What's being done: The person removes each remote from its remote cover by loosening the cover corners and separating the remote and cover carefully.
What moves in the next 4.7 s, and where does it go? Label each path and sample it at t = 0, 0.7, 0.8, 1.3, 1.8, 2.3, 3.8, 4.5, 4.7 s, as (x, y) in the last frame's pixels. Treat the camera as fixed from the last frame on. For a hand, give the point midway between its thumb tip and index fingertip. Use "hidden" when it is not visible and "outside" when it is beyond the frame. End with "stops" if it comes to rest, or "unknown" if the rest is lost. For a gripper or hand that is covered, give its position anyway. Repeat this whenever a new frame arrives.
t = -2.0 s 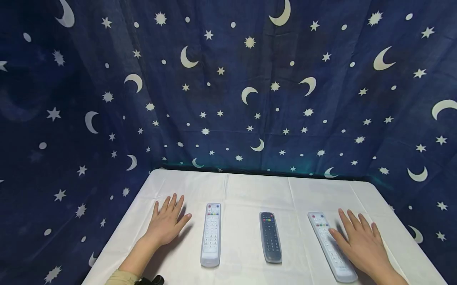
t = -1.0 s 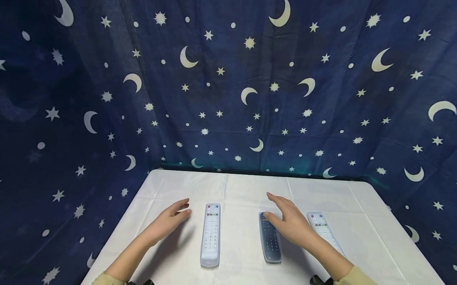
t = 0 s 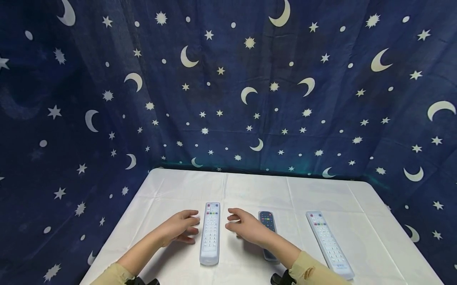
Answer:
white remote control: (211, 233) (211, 233) (211, 233) (211, 232) (211, 224) (213, 213) (212, 210) (210, 213) (207, 219)
translucent silicone remote cover: (211, 234) (211, 234) (211, 234) (211, 233) (211, 226) (213, 214) (212, 210) (210, 213) (207, 219)
left hand: (199, 218) (203, 224) (204, 225) (205, 226) (206, 216) (207, 207) (206, 207) (202, 216) (205, 222)
right hand: (227, 219) (223, 226) (222, 227) (219, 228) (220, 220) (220, 209) (219, 208) (217, 215) (216, 220)

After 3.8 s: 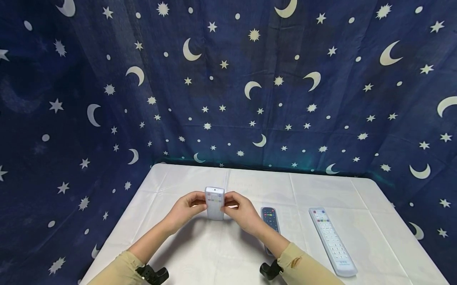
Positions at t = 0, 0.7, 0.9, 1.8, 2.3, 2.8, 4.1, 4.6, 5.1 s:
white remote control: (215, 206) (213, 209) (210, 215) (217, 217) (220, 208) (219, 208) (218, 211) stops
translucent silicone remote cover: (215, 206) (213, 209) (210, 215) (217, 218) (220, 209) (219, 210) (218, 212) stops
left hand: (209, 203) (205, 212) (208, 218) (215, 212) (218, 204) (215, 195) (212, 190) stops
right hand: (222, 204) (220, 211) (219, 216) (227, 203) (228, 198) (225, 199) (227, 191) stops

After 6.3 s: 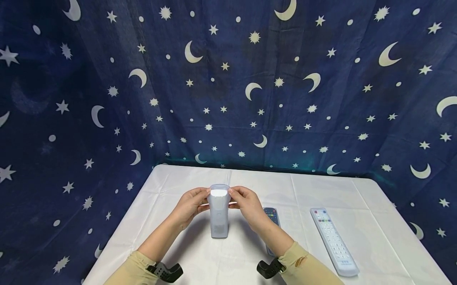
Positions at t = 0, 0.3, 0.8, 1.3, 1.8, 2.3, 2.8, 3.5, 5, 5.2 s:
left hand: (213, 193) (213, 196) (213, 199) (213, 200) (213, 205) (213, 204) (214, 205) (213, 206) (214, 204) (214, 202)
right hand: (229, 192) (229, 197) (231, 196) (230, 201) (230, 205) (231, 207) (231, 205) (231, 209) stops

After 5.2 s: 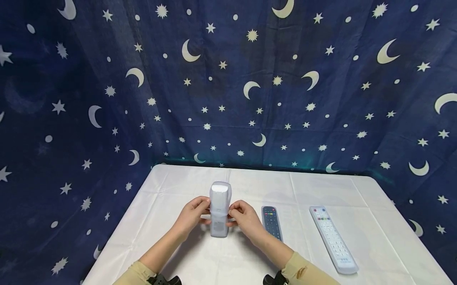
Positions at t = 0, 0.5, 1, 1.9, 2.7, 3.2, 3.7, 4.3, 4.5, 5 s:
left hand: (213, 201) (213, 206) (213, 202) (222, 208) (223, 208) (222, 206) (218, 208) (216, 204) (216, 207) (216, 210)
right hand: (231, 212) (230, 202) (230, 211) (239, 187) (226, 193) (226, 192) (230, 188) stops

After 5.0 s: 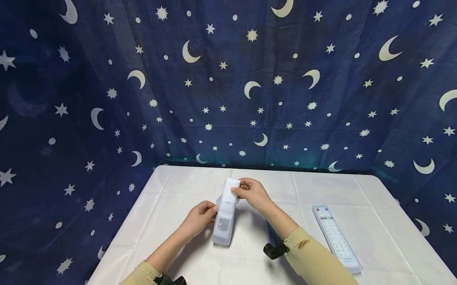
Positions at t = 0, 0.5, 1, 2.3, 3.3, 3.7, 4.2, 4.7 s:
left hand: (218, 210) (229, 212) (233, 220) (220, 205) (224, 202) (235, 207) (235, 213) (233, 220)

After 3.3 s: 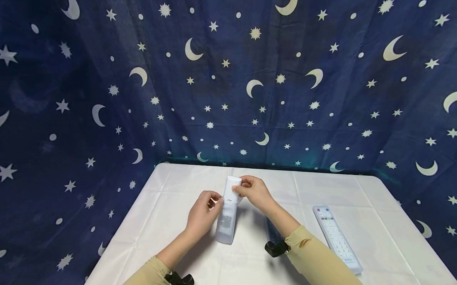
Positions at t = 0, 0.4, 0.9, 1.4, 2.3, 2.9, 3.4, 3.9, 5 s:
white remote control: (229, 208) (230, 206) (231, 205) (232, 205) (232, 204) (234, 201) (233, 196) stops
left hand: (224, 201) (236, 206) (236, 213) (234, 219) (223, 206) (227, 210) (227, 208) (228, 210) (229, 217)

